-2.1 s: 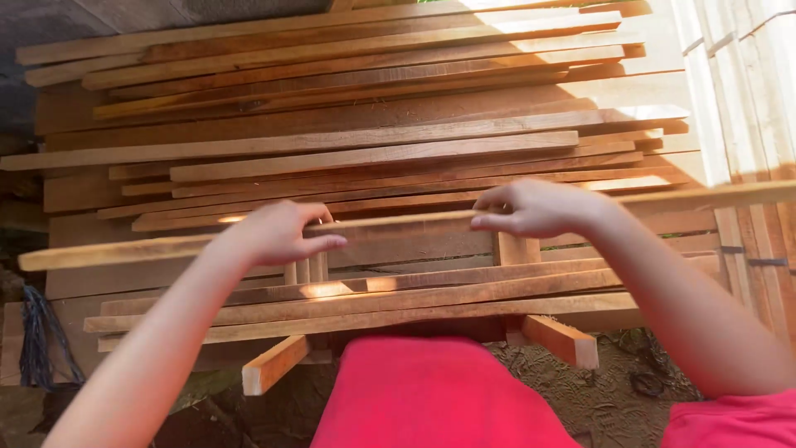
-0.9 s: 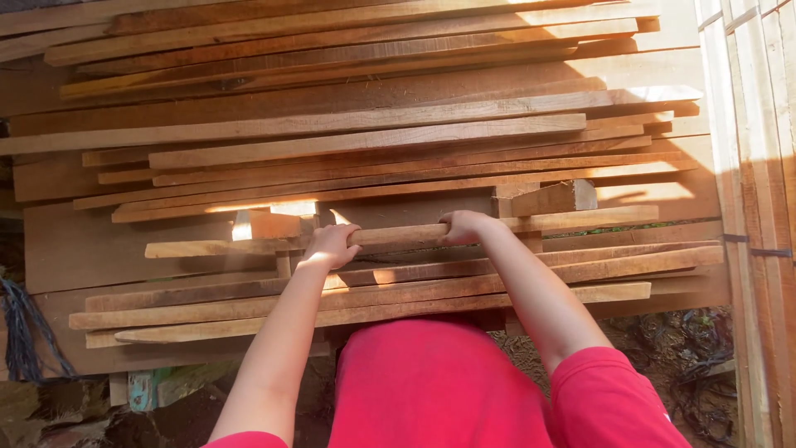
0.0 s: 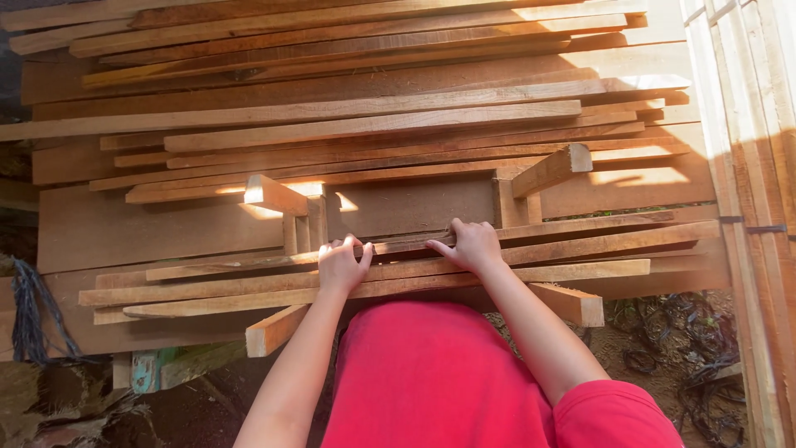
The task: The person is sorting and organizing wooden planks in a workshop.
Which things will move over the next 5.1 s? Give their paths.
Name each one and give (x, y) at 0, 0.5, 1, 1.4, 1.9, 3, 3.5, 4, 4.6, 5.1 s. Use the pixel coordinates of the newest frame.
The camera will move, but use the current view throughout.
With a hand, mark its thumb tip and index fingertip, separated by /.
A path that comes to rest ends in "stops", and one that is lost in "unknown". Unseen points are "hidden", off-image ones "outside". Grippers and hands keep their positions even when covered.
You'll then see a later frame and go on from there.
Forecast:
light tan wooden slat: (408, 245) (410, 247) (410, 246) (411, 247) (409, 250) (409, 247) (410, 247) (412, 284) stops
left hand: (370, 247)/(358, 248) (374, 261)/(366, 243) (373, 260)/(366, 240) (386, 269)/(365, 244) (384, 268)/(366, 244) (389, 262)/(378, 242) (389, 260)/(378, 245) (391, 299)/(382, 279) (389, 305)/(387, 286) (384, 303)/(388, 282)
right hand: (432, 245)/(456, 236) (435, 253)/(446, 234) (435, 252)/(446, 233) (433, 252)/(441, 234) (433, 256)/(440, 238) (427, 252)/(435, 234) (426, 252)/(434, 233) (431, 289)/(439, 271) (434, 299)/(443, 282) (431, 298)/(427, 278)

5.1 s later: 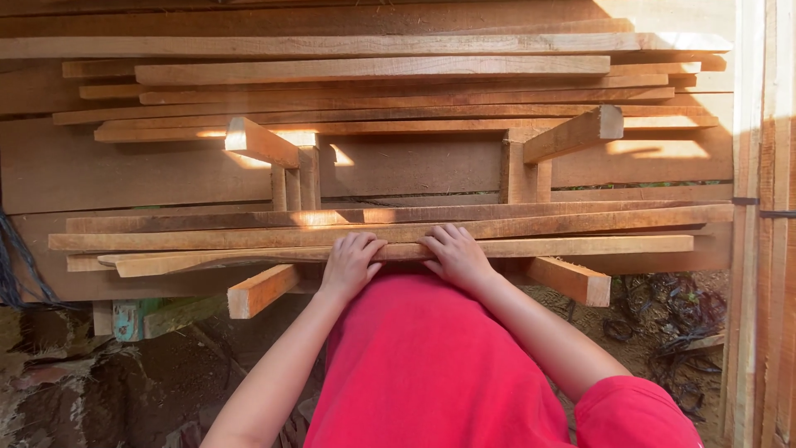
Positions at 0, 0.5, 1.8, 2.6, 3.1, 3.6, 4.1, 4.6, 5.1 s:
light tan wooden slat: (405, 251) (407, 252) (413, 234) stops
long reddish slat with pointed end: outside outside outside outside outside outside outside outside (388, 3)
left hand: (378, 266)/(383, 244) (379, 265)/(382, 244) (377, 225)/(366, 226) (368, 50)/(363, 46) outside outside outside outside outside
right hand: (428, 263)/(425, 243) (424, 265)/(424, 241) (418, 219)/(432, 214) (426, 41)/(436, 36) outside outside outside outside outside

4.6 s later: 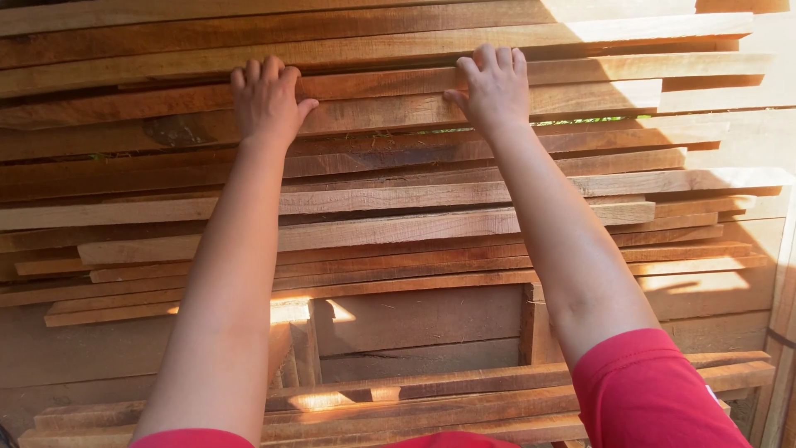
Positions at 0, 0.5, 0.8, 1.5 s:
long reddish slat with pointed end: (382, 83) (384, 139) (419, 219) (441, 404)
left hand: (316, 99)/(289, 75) (312, 155)/(305, 140) (327, 244)/(310, 220) (362, 430)/(350, 396)
right hand: (443, 92)/(467, 61) (458, 151)/(464, 132) (476, 236)/(496, 200) (512, 425)/(515, 382)

